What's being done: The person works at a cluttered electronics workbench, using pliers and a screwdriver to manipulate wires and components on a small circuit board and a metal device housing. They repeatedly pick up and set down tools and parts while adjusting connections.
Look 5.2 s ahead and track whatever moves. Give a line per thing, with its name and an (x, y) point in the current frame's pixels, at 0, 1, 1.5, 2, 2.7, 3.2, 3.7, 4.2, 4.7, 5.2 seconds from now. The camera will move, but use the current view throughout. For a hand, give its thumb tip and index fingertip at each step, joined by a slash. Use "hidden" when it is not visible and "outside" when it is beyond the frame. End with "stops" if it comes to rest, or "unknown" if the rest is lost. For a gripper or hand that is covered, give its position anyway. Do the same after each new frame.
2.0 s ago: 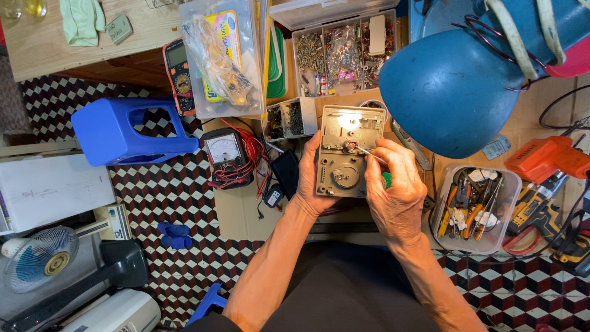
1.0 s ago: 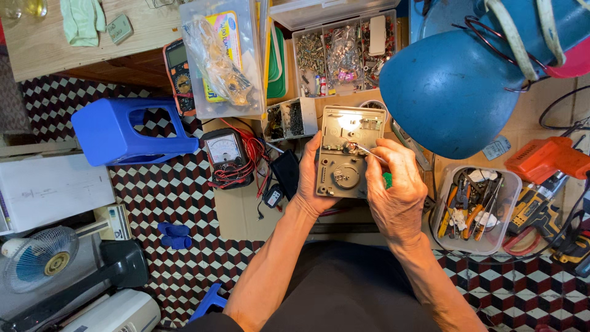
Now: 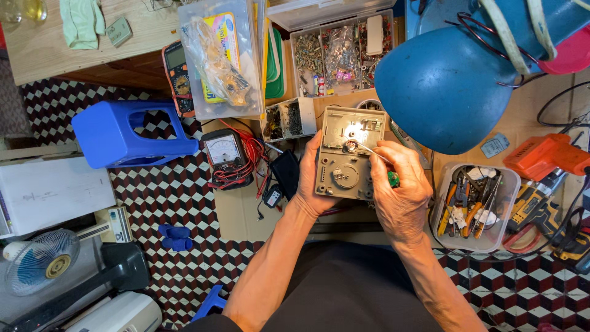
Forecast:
beige analog multimeter front housing: (351, 153) (336, 146) (338, 148) (338, 148) (338, 147) (331, 145) (326, 141) (336, 151) (342, 149) (344, 147)
metal tweezers: (376, 155) (424, 175) (421, 175) (393, 150) (411, 156) (412, 161) (408, 162) (391, 157) (369, 160) (368, 156)
left hand: (319, 132)/(353, 131) (368, 158)/(316, 109) (364, 165)/(313, 113) (363, 163)/(314, 114) (360, 165)/(316, 115) (354, 161)/(307, 113) (344, 154)/(309, 114) (297, 130)/(352, 125) (308, 132)/(345, 127) (308, 131)/(344, 128)
right hand: (374, 157)/(379, 148) (421, 179)/(424, 168) (418, 177)/(419, 168) (393, 159)/(387, 151) (410, 163)/(409, 150) (410, 164)/(411, 159) (407, 167)/(409, 160) (389, 158)/(395, 154) (368, 160)/(373, 155) (366, 156)/(370, 151)

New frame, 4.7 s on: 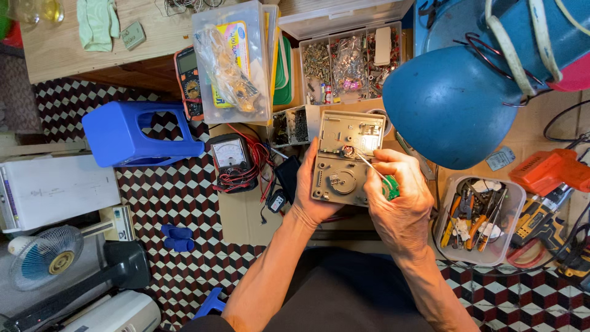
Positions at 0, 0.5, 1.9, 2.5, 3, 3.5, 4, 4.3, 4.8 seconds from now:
beige analog multimeter front housing: (348, 158) (349, 155) (347, 157) (345, 158) (342, 154) (336, 152) (337, 153) (329, 148) (348, 153)
metal tweezers: (374, 170) (373, 165) (369, 165) (370, 166) (382, 170) (410, 181) (405, 180) (405, 181) (415, 181)
left hand: (314, 140)/(351, 136) (314, 139)/(350, 137) (313, 140)/(345, 139) (312, 141)/(343, 138) (321, 141)/(344, 136) (357, 169)/(313, 119) (360, 171)/(317, 120) (354, 164)/(302, 117) (369, 172)/(325, 118)
right hand: (373, 170)/(378, 165) (371, 165)/(376, 161) (366, 164)/(371, 161) (368, 165)/(373, 162) (381, 171)/(387, 169) (404, 178)/(410, 176) (400, 178)/(404, 175) (402, 180)/(406, 177) (411, 179)/(415, 176)

